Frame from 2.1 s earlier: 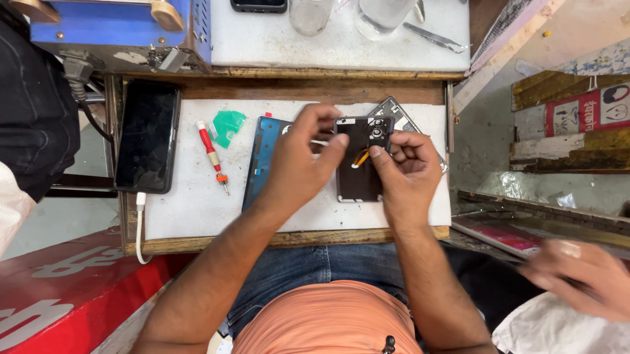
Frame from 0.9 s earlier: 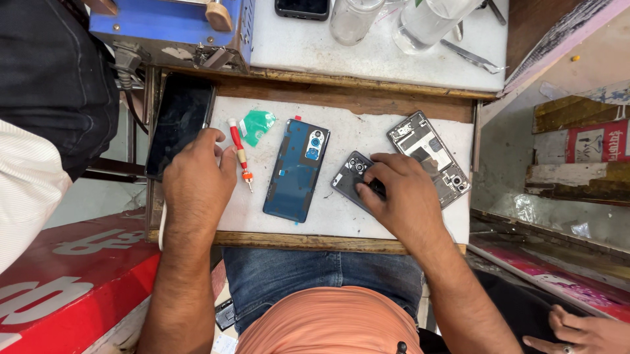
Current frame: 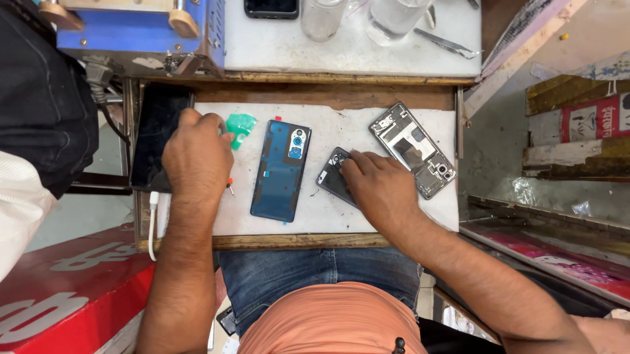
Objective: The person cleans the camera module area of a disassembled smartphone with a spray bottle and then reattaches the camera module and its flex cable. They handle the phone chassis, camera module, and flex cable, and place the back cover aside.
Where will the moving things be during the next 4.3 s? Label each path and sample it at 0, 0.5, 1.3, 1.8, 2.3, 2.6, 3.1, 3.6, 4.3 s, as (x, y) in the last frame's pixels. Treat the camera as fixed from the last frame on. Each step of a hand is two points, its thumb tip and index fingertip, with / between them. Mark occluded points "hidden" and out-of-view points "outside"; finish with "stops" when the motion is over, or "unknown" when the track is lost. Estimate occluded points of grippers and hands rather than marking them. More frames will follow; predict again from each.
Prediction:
dark phone back panel with orange flex cable: (349, 183) (356, 193) (379, 152) (376, 155) (381, 157) (384, 156) (383, 156) (379, 155) (376, 156)
small black camera bracket: (340, 162) (340, 162) (405, 134) (400, 135) (399, 136) (401, 135) (400, 138) (397, 138) (394, 138)
small thin metal blade: hidden (246, 156) (248, 147) (373, 149) hidden hidden hidden hidden hidden
left hand: (232, 138)/(221, 131) (243, 136)/(241, 123) (251, 149)/(243, 148) (362, 153)/(360, 137) (379, 134)/(380, 123) (381, 140)/(387, 127) (378, 136)/(382, 125) (381, 147)/(383, 129) (376, 136)/(375, 126)
right hand: (348, 180)/(351, 168) (338, 180)/(339, 147) (392, 142)/(404, 119) (386, 146)/(396, 113) (384, 146)/(394, 114) (386, 144)/(395, 114) (384, 146)/(390, 119) (382, 145)/(385, 118) (380, 149)/(383, 122)

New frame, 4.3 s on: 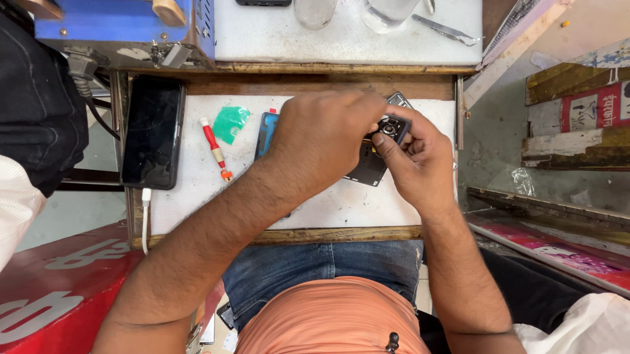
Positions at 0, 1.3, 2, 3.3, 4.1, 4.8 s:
left hand: (371, 126)/(370, 116) (376, 135)/(374, 132) (375, 137)/(373, 136) (376, 134)/(375, 127) (376, 133)/(365, 124) (357, 149)/(364, 130)
right hand: (376, 139)/(379, 112) (378, 145)/(381, 120) (378, 143)/(382, 116) (377, 140)/(397, 121) (388, 134)/(393, 121) (390, 137)/(391, 132)

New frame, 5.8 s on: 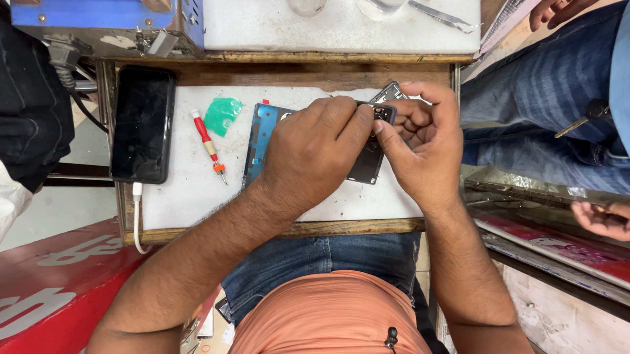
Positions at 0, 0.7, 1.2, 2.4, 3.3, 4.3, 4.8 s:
left hand: (358, 131)/(364, 107) (363, 130)/(357, 127) (361, 121)/(361, 111) (365, 119)/(363, 105) (358, 118)/(359, 109) (368, 127)/(370, 119) (371, 129)/(371, 119)
right hand: (378, 125)/(408, 88) (377, 120)/(409, 93) (374, 111)/(410, 86) (373, 116)/(402, 100) (382, 116)/(402, 99) (387, 123)/(386, 108) (388, 121)/(388, 107)

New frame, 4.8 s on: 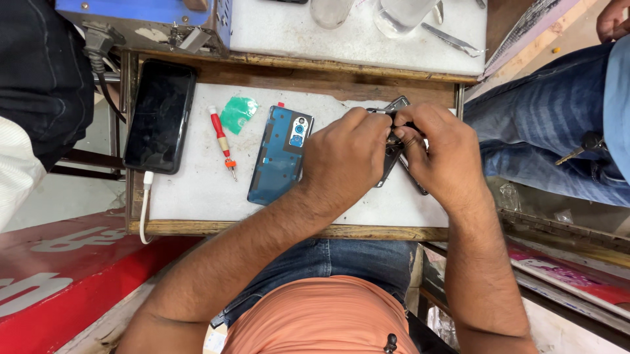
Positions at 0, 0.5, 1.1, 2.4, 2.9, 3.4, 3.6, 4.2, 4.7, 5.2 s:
left hand: (385, 133)/(385, 124) (384, 135)/(386, 126) (371, 139)/(375, 125) (377, 133)/(377, 127) (374, 130)/(377, 127) (371, 133)/(381, 125) (375, 138)/(383, 128) (227, 97)/(232, 89) (374, 138)/(372, 125) (379, 135)/(372, 129)
right hand: (399, 129)/(401, 115) (396, 129)/(400, 118) (395, 132)/(417, 107) (396, 146)/(399, 111) (394, 142)/(399, 113) (396, 140)/(398, 119) (398, 143)/(402, 125) (416, 144)/(411, 124) (389, 140)/(393, 120) (390, 141)/(397, 117)

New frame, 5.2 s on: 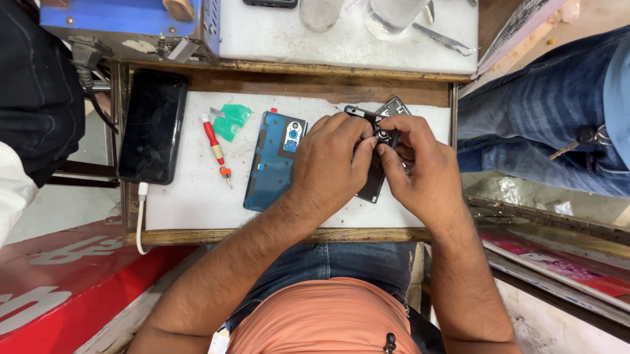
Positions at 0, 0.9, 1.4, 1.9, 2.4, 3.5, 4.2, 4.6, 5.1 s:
dark phone back panel with orange flex cable: (368, 156) (368, 158) (370, 157) (374, 156) (374, 155) (351, 168) (340, 160) stops
small black camera bracket: (385, 136) (384, 134) (386, 134) (394, 131) (389, 130) (243, 120) (325, 170) (332, 169) (331, 174)
left hand: (371, 141)/(364, 136) (371, 145)/(363, 145) (374, 152)/(368, 145) (374, 152)/(385, 133) (385, 146)/(378, 141) (233, 115)/(230, 113) (320, 170)/(321, 160) (325, 177)/(325, 169) (324, 177)/(327, 177)
right hand: (382, 146)/(388, 122) (379, 159)/(390, 112) (384, 163)/(391, 110) (384, 153)/(400, 104) (387, 152)/(405, 101) (368, 157)/(380, 116) (333, 170)/(329, 160) (339, 173)/(335, 162) (339, 174)/(335, 165)

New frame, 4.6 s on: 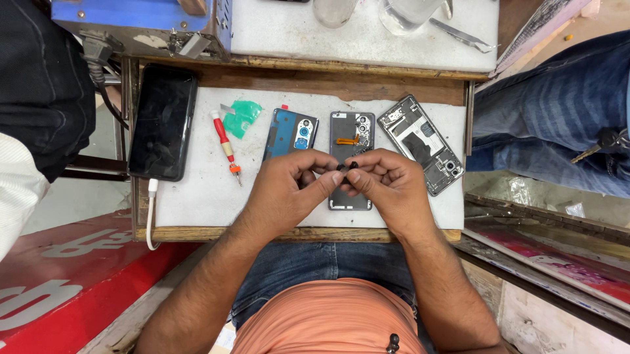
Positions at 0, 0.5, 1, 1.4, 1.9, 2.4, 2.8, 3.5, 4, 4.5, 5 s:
dark phone back panel with orange flex cable: (351, 160) (351, 160) (351, 160) (351, 160) (351, 160) (351, 160) (355, 166) (349, 163) (352, 167) (382, 155) (376, 162)
small black camera bracket: (345, 171) (345, 176) (324, 158) (257, 124) stops
left hand: (338, 179)/(338, 170) (337, 179)/(340, 179) (315, 167)/(314, 164) (249, 130)/(243, 131) (208, 106)/(208, 103) (347, 205)/(340, 189) (347, 204)/(339, 189) (348, 140)/(351, 134) (352, 150)/(353, 142) (373, 159)/(382, 147) (382, 164)/(382, 150)
right hand: (352, 175)/(348, 163) (353, 176)/(348, 166) (371, 158)/(356, 148) (402, 164)/(392, 156) (396, 171)/(389, 161) (400, 169)/(397, 148) (384, 175)/(396, 138) (370, 173)/(377, 144) (375, 177)/(380, 148) (404, 176)/(425, 169) (398, 179)/(419, 167)

